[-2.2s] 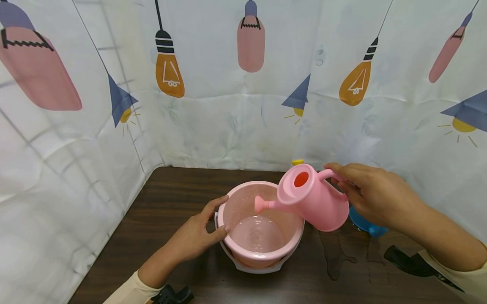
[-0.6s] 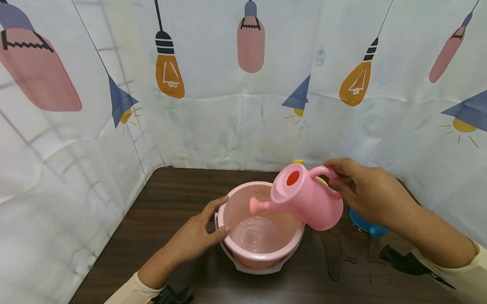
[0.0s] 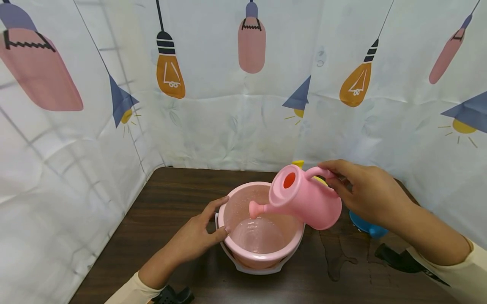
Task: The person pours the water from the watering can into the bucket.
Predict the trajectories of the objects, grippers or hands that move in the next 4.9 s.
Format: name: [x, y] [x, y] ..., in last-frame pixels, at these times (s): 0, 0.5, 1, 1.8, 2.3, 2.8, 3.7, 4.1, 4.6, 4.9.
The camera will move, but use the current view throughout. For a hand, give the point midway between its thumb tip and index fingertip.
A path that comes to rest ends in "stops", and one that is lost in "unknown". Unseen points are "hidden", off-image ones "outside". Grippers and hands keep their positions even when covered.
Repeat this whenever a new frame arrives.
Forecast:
right hand: [318, 179] [318, 179] [318, 179] [319, 179] [319, 179] [314, 176] [312, 177] [311, 178] [302, 176] [303, 176]

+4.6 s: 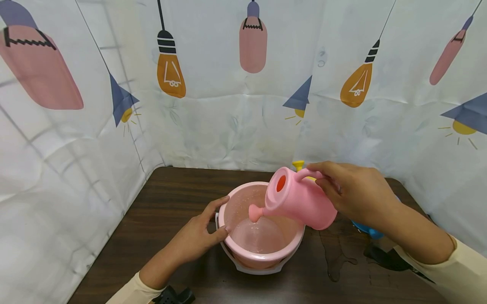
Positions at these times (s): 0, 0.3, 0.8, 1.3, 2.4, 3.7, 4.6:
right hand: [303, 176] [304, 176] [300, 177] [296, 178] [294, 178] [294, 178] [324, 184]

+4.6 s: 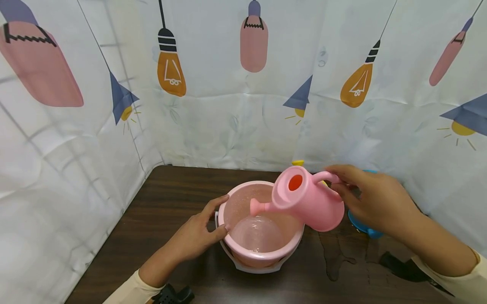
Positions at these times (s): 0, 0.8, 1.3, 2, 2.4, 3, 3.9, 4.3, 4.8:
pink watering can: [310, 199] [323, 203] [327, 204] [340, 198] [348, 193] [357, 191] [352, 190] [347, 192] [345, 196]
right hand: [325, 183] [351, 195] [357, 205] [366, 209] [373, 209] [379, 212] [365, 208] [355, 210] [350, 214]

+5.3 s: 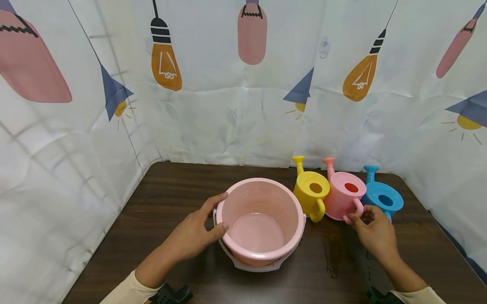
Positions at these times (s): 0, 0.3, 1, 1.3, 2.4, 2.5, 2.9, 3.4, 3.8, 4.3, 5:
blue watering can: [381, 202] [381, 202] [381, 202] [381, 202] [381, 202] [381, 202] [381, 206] [382, 206] [384, 205] [388, 199] [398, 188]
right hand: [350, 214] [350, 215] [349, 217] [352, 219] [384, 224] [383, 225] [379, 226] [386, 228] [392, 226] [402, 220] [421, 213]

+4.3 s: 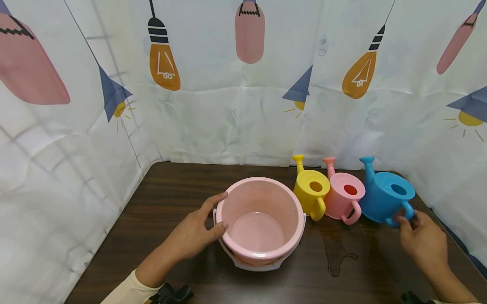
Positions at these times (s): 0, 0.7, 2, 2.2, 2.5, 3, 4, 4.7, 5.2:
blue watering can: [387, 198] [397, 187] [383, 184] [377, 186] [368, 187] [357, 192] [336, 201] [329, 202] [327, 203]
right hand: [402, 218] [422, 211] [416, 203] [410, 206] [401, 208] [392, 207] [372, 204] [364, 199] [362, 197]

